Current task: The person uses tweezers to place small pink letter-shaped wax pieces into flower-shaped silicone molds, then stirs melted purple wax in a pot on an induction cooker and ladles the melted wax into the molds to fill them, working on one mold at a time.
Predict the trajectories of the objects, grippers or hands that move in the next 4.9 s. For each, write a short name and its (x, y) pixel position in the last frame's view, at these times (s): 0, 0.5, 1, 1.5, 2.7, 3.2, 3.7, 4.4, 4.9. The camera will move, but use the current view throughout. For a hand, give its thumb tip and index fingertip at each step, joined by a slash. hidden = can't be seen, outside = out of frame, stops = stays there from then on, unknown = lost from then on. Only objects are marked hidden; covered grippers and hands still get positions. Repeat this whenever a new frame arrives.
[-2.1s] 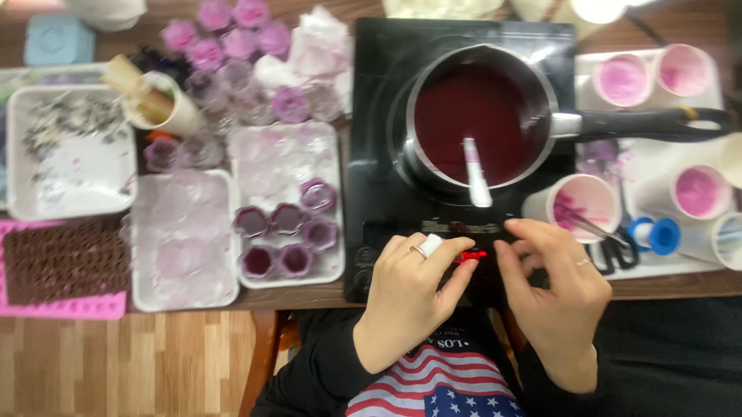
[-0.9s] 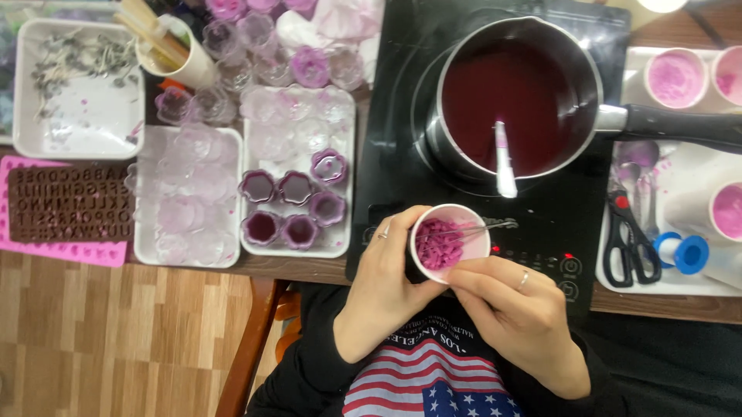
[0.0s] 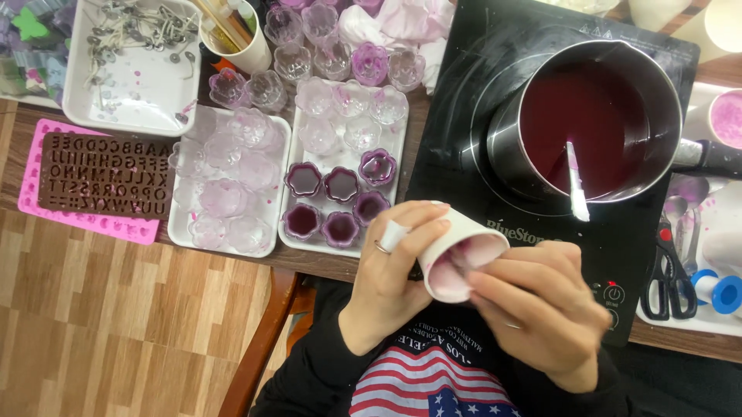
white paper cup of pink wax letters: (459, 253) (456, 240) (458, 236) (457, 234) (463, 211) stops
metal tweezers: (460, 265) (493, 268) (500, 261) (503, 257) (510, 258) (502, 261) (503, 252) (504, 227) (499, 216)
left hand: (460, 268)/(443, 222) (449, 253)/(437, 217) (439, 245)/(451, 220) (438, 243)/(452, 218) (466, 262)/(446, 184) (470, 243)/(470, 221) (461, 231)/(458, 216) (424, 216)/(413, 194) (420, 217)/(409, 196)
right hand: (464, 284)/(477, 272) (485, 273)/(504, 265) (492, 252)/(505, 248) (496, 247)/(512, 243) (515, 260)/(528, 259) (502, 268)/(517, 265) (505, 257)/(518, 252) (491, 219)/(500, 215) (481, 205)/(485, 200)

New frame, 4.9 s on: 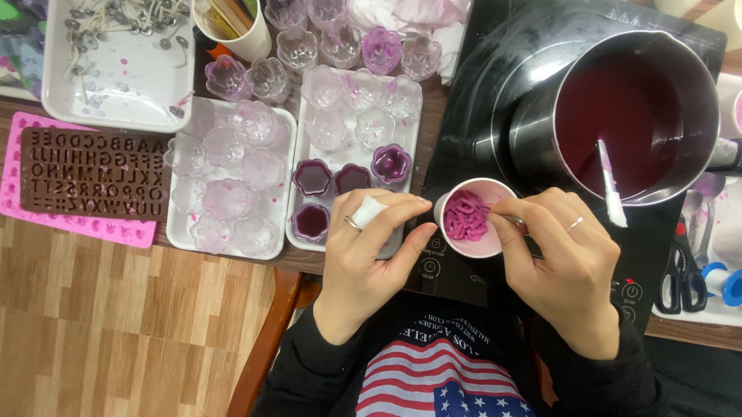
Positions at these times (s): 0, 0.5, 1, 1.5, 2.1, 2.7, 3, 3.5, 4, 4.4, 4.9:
metal tweezers: (510, 219) (534, 220) (533, 229) (534, 230) (561, 237) (511, 274) (501, 274) (496, 275) (495, 275) (522, 267) (532, 255)
flower-shaped mold with purple wax: (384, 211) (384, 211) (388, 213) (388, 214) (387, 236) (407, 265) (404, 263) (405, 265) (404, 265) (386, 251) (380, 223)
pink wax letter U: hidden hidden hidden hidden (493, 215) (434, 252) (429, 253) (423, 253) (421, 249) (404, 236) (393, 215)
left hand: (431, 226)/(421, 205) (392, 240)/(371, 198) (392, 237)/(386, 196) (392, 231)/(381, 195) (399, 252)/(383, 205) (421, 274)/(388, 215) (422, 266)/(390, 223) (430, 268)/(389, 223) (431, 267)/(387, 222) (413, 254)/(371, 211) (396, 234)/(383, 188)
right hand: (495, 211)/(500, 207) (534, 211)/(548, 210) (533, 220)/(547, 217) (534, 221)/(550, 218) (565, 238)/(582, 228) (505, 265)/(530, 250) (487, 260)/(508, 254) (477, 261)/(497, 255) (479, 260)/(499, 254) (518, 257)/(545, 253) (532, 244)/(556, 234)

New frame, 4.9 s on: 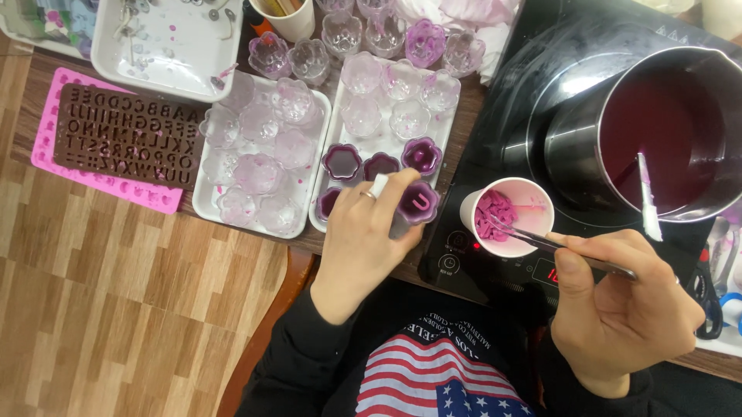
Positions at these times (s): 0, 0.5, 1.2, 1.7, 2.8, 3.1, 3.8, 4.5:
white paper cup of pink wax letters: (509, 217) (509, 217) (509, 217) (509, 217) (505, 224) (503, 225) (503, 207) (507, 198)
metal tweezers: (562, 250) (564, 249) (565, 242) (544, 231) (546, 244) (546, 247) (604, 242) (593, 250)
left hand: (420, 221)/(414, 172) (405, 225)/(425, 182) (403, 222)/(424, 177) (455, 262)/(455, 170) (491, 238)/(484, 214) (490, 242)/(479, 219) (501, 244)/(480, 177) (511, 226)/(520, 186)
right hand: (563, 239)/(590, 231) (566, 240)/(587, 238) (569, 233)/(589, 231) (530, 220)/(538, 214) (530, 233)/(548, 229) (529, 235)/(545, 229) (623, 237)/(635, 241) (604, 250)/(623, 247)

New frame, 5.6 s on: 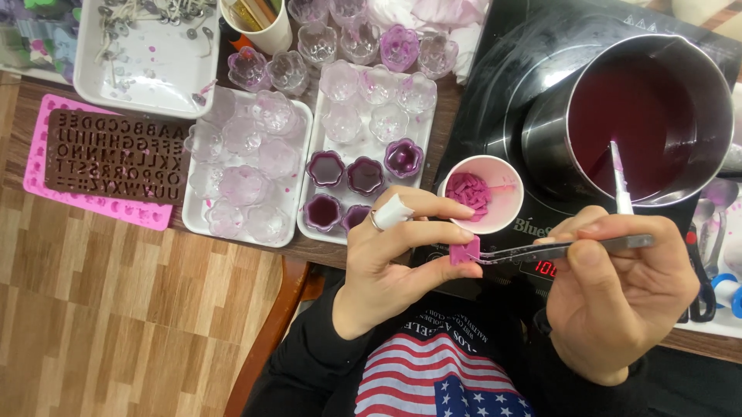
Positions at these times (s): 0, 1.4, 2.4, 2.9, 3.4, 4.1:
metal tweezers: (562, 249) (512, 229) (494, 238) (482, 245) stops
flower-shaped mold with purple wax: (356, 218) (362, 220) (380, 261) (393, 275) stops
pink wax letter M: (465, 250) (430, 237) (420, 256) (417, 279) (413, 276) (415, 272)
left hand: (482, 277)/(463, 232) (377, 241)/(352, 201) (394, 285)/(385, 228) (396, 302)/(399, 242) (396, 303)/(402, 243) (399, 304)/(404, 245)
right hand: (588, 238)/(591, 231) (534, 217)/(538, 212) (514, 227)/(515, 222) (491, 232)/(490, 220) (488, 233)/(487, 214) (490, 233)/(493, 217)

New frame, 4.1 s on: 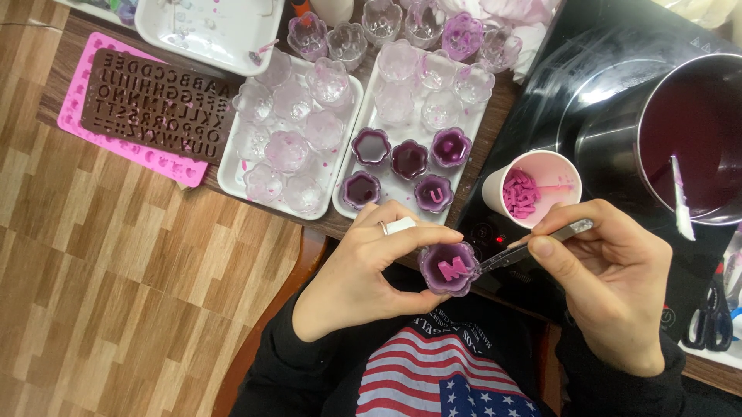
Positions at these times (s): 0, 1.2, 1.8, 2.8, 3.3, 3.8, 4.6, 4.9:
metal tweezers: (530, 248) (542, 258) (540, 257) (546, 262) (548, 260) (527, 243) stops
flower-shaped mold with purple wax: (449, 268) (450, 271) (452, 271) (452, 269) (449, 263) (412, 232) (401, 218) (402, 217)
pink wax letter M: (453, 269) (453, 269) (455, 269) (455, 269) (451, 262) (415, 229) (403, 219) (404, 217)
left hand: (438, 297)/(458, 238) (441, 301)/(457, 241) (444, 302)/(459, 241) (445, 302)/(462, 239) (439, 295)/(455, 233) (410, 254)/(411, 206) (393, 238)/(407, 197) (390, 235)/(411, 199)
right hand: (537, 240)/(542, 225) (551, 250)/(560, 239) (547, 248)/(558, 238) (550, 256)/(563, 239) (555, 252)/(570, 239) (538, 238)/(552, 235) (538, 236)/(555, 224) (538, 237)/(555, 228)

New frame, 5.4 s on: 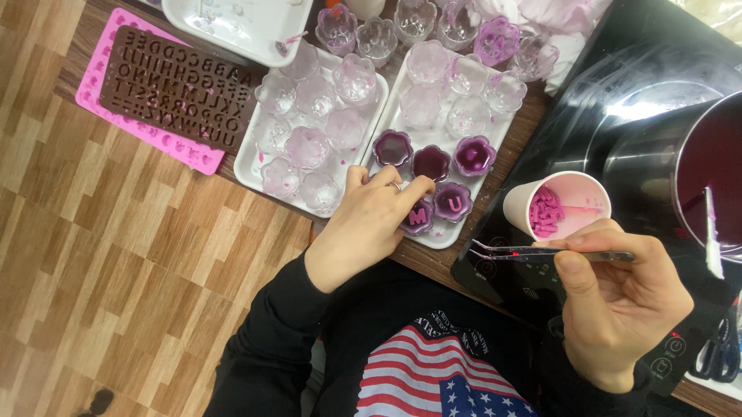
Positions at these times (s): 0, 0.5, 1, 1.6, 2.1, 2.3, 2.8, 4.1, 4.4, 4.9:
white paper cup of pink wax letters: (560, 207) (560, 207) (560, 207) (560, 207) (560, 222) (555, 219) (558, 234) (548, 239) stops
metal tweezers: (551, 253) (568, 253) (608, 252) (630, 255) (621, 267) (603, 272) (587, 272) (595, 266) (596, 263) (603, 263)
left hand: (399, 224)/(431, 187) (393, 214)/(408, 182) (427, 235)/(418, 199) (549, 259)/(520, 159) (531, 246)/(542, 187) (525, 244)/(550, 209) (535, 259)/(550, 219) (531, 263)/(551, 228) (529, 261)/(555, 230) (532, 264)/(545, 211)
right hand: (566, 250)/(579, 248) (582, 248)/(601, 245) (623, 258)/(637, 262) (638, 260)/(642, 254) (623, 256)/(634, 263) (601, 264)/(618, 263) (577, 260)/(595, 255) (593, 253)/(614, 254) (589, 248)/(613, 247) (600, 246)/(624, 251)

